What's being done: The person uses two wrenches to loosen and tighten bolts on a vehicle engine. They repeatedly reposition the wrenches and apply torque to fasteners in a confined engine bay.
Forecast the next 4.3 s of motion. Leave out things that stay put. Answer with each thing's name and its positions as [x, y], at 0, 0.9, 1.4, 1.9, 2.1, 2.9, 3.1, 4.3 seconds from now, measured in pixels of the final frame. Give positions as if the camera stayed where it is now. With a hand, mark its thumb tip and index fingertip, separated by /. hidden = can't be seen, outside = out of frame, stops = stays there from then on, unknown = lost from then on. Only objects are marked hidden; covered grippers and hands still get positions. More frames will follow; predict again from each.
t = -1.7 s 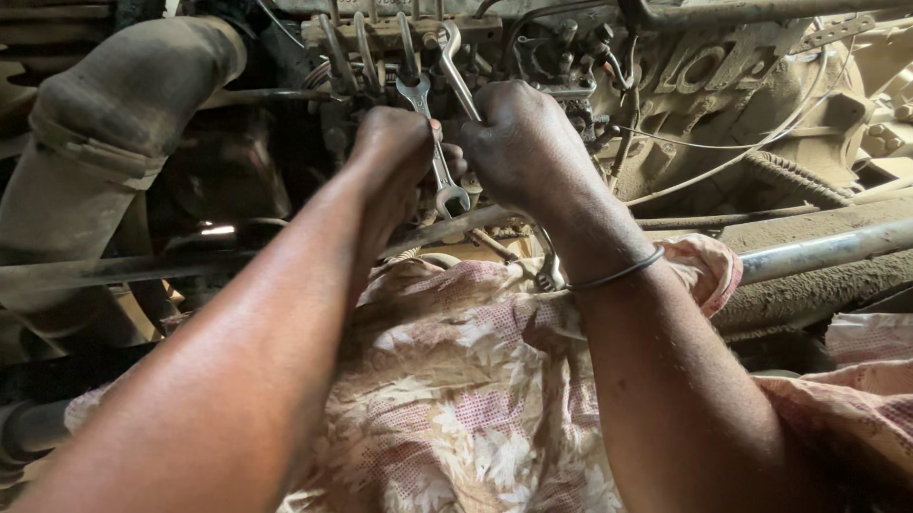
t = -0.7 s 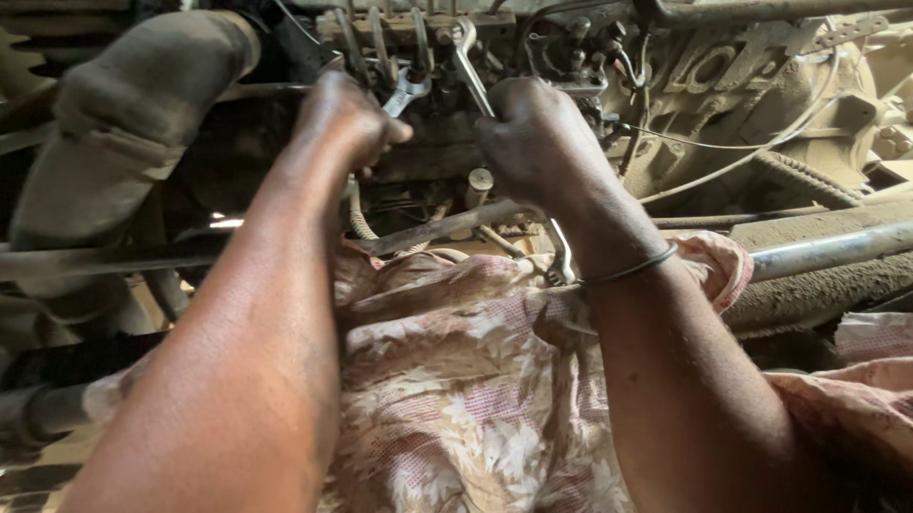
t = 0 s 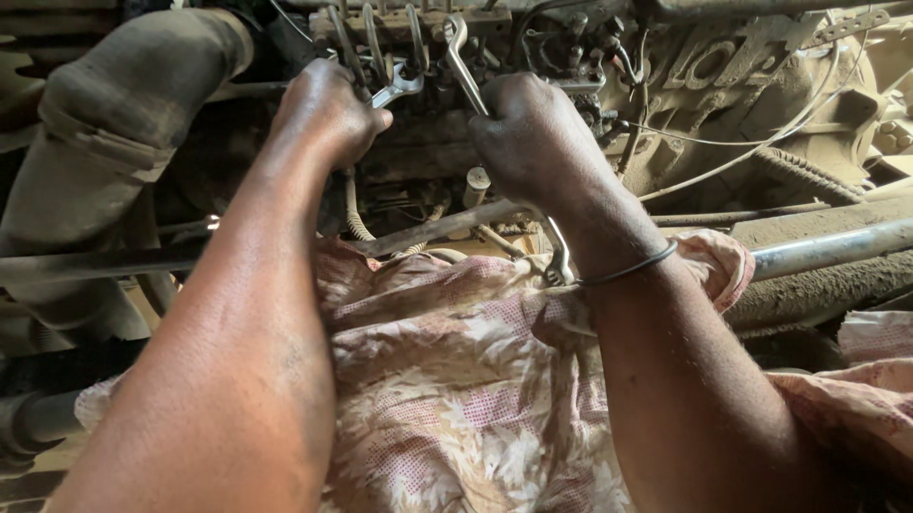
short silver open-ended wrench: [354, 110] [355, 108] [352, 112] [366, 120] [356, 112] [411, 150] [432, 147] [435, 132]
left hand: [391, 118]/[364, 108] [375, 124]/[341, 112] [378, 119]/[338, 107] [402, 109]/[374, 120] [402, 110]/[360, 102] [425, 125]/[430, 148] [429, 117]/[445, 136] [425, 100]/[440, 116]
right hand: [468, 116]/[491, 129] [462, 117]/[485, 127] [460, 115]/[482, 127] [454, 116]/[479, 127] [457, 117]/[482, 128] [448, 115]/[476, 126] [455, 117]/[474, 128] [473, 120]/[477, 133]

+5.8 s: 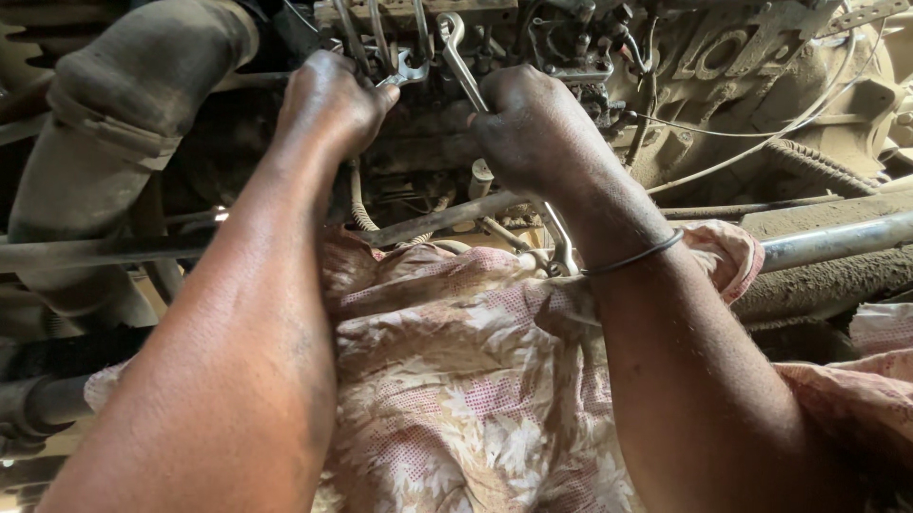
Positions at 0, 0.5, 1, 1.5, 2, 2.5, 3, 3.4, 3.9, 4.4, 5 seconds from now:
short silver open-ended wrench: [362, 101] [354, 92] [354, 91] [349, 89] [346, 89] [387, 106] [433, 127] [447, 122] [443, 119] [378, 110] [358, 87]
left hand: [398, 91]/[359, 86] [402, 91]/[367, 94] [400, 90]/[354, 79] [361, 100]/[323, 71] [334, 84]/[322, 66] [402, 132]/[373, 126] [449, 120]/[435, 139] [464, 111]/[451, 134] [441, 101]/[459, 116] [401, 121]/[387, 123] [375, 101]/[341, 74]

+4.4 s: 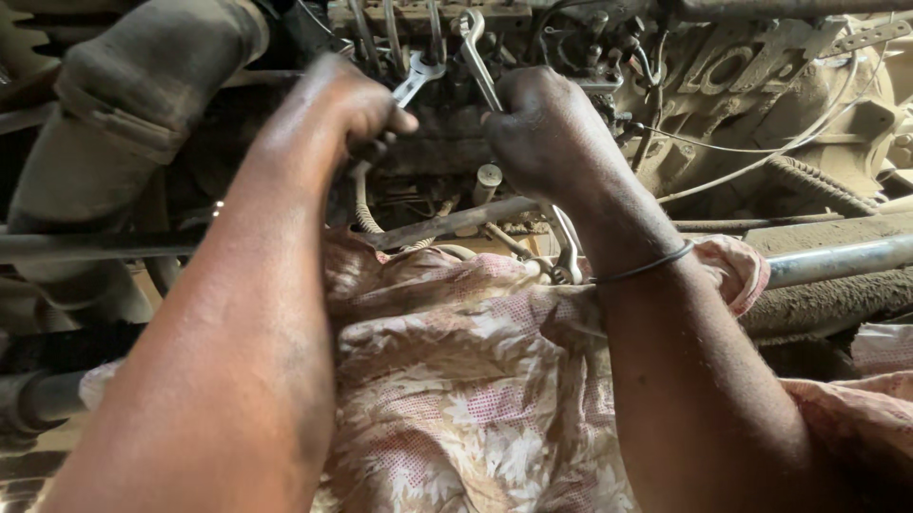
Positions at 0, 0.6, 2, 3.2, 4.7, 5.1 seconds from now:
short silver open-ended wrench: [388, 110] [368, 87] [445, 124] [373, 94] [447, 136] [448, 128]
left hand: [411, 122]/[396, 124] [385, 101]/[352, 74] [449, 80]/[460, 106] [394, 102]/[357, 89] [450, 103]/[466, 134] [439, 98]/[459, 119]

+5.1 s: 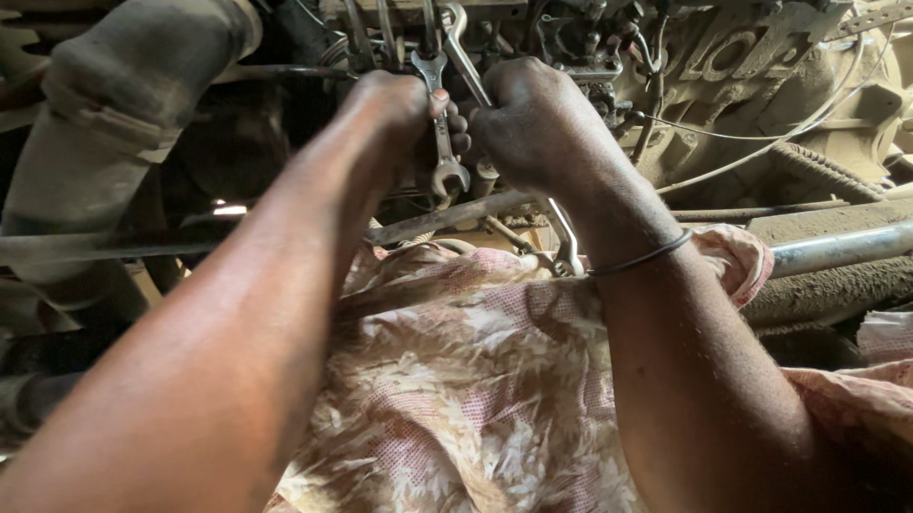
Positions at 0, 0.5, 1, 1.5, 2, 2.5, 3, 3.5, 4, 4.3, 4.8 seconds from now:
short silver open-ended wrench: [441, 124] [442, 127] [440, 128] [415, 121] [411, 122] [379, 115] [366, 120] [372, 130] [392, 132] [439, 132] [461, 121]
long silver offset ring spanner: [512, 141] [517, 148] [517, 154] [517, 148] [515, 152] [512, 149] [509, 148] [518, 161] [518, 146] [532, 124] [528, 121]
left hand: [432, 93]/[452, 114] [440, 91]/[452, 107] [441, 90]/[458, 103] [425, 99]/[436, 111] [405, 136]/[403, 144] [364, 113]/[371, 131] [361, 130]/[355, 132] [375, 143]/[362, 139] [409, 148]/[395, 160] [440, 127]/[448, 145] [458, 113]/[445, 129]
right hand: [484, 117]/[486, 122] [485, 122]/[491, 125] [483, 127]/[495, 132] [492, 120]/[495, 118] [490, 124]/[509, 121] [482, 122]/[501, 119] [481, 120]/[498, 117] [497, 127]/[508, 124] [500, 122]/[506, 120] [510, 99]/[507, 104] [481, 114]/[503, 119]

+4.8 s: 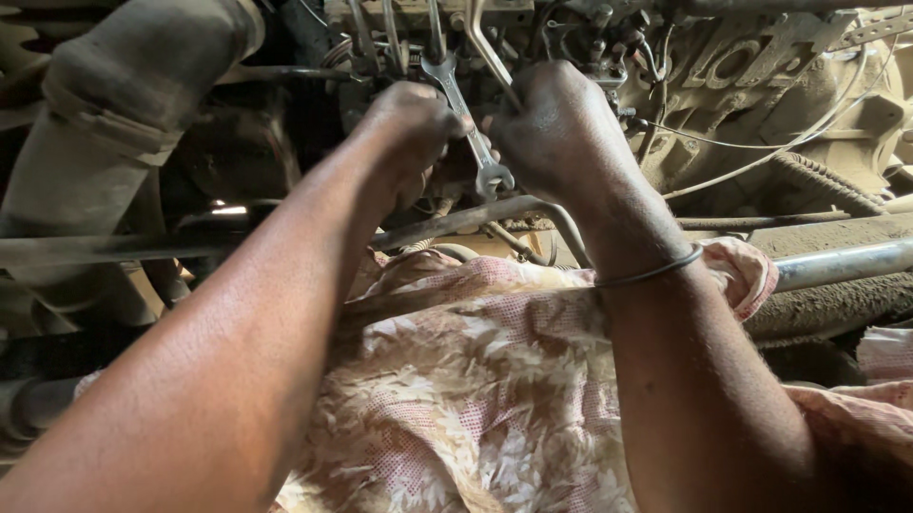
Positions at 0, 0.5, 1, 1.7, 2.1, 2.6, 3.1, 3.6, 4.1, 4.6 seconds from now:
short silver open-ended wrench: [466, 124] [461, 121] [450, 130] [477, 138] [489, 138] [505, 151] [519, 150] [520, 149] [469, 117] [461, 130]
long silver offset ring spanner: [534, 125] [529, 143] [537, 134] [639, 169] [645, 162] [652, 175] [646, 191] [644, 196] [610, 221] [572, 235]
left hand: [463, 116]/[450, 132] [464, 111]/[468, 122] [451, 107]/[466, 116] [465, 101]/[480, 107] [462, 102]/[478, 116] [473, 94]/[476, 90] [462, 107]/[480, 118] [471, 97]/[480, 107] [470, 119]/[480, 132] [458, 115]/[466, 136]
right hand: [487, 119]/[509, 123] [499, 147]/[504, 137] [501, 128]/[501, 117] [602, 167]/[598, 171] [610, 163]/[600, 161] [599, 176]/[596, 179] [567, 190]/[577, 176] [610, 196]/[640, 189] [580, 233]/[615, 247] [571, 282]/[590, 255]

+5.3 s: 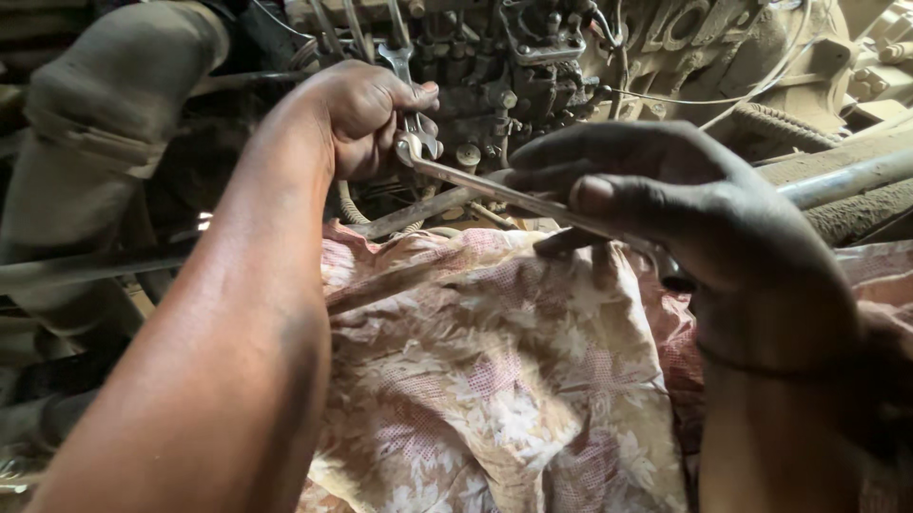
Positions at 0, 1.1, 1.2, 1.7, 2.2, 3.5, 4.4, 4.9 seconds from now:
short silver open-ended wrench: [411, 100] [392, 109] [392, 109] [392, 109] [390, 96] [359, 97] [369, 95] [380, 96]
long silver offset ring spanner: [539, 205] [494, 241] [497, 243] [497, 241] [480, 244] [381, 252] [361, 243] [363, 245]
left hand: [437, 85]/[434, 107] [338, 37]/[339, 65] outside/[286, 8] outside outside outside outside [409, 38]/outside
right hand: [586, 197]/[520, 164] [551, 203]/[490, 209] [551, 223]/[483, 224] [536, 248]/[473, 245] [501, 202]/[456, 209] [414, 181]/[377, 203] [362, 174]/[327, 204] [341, 190]/[318, 201]

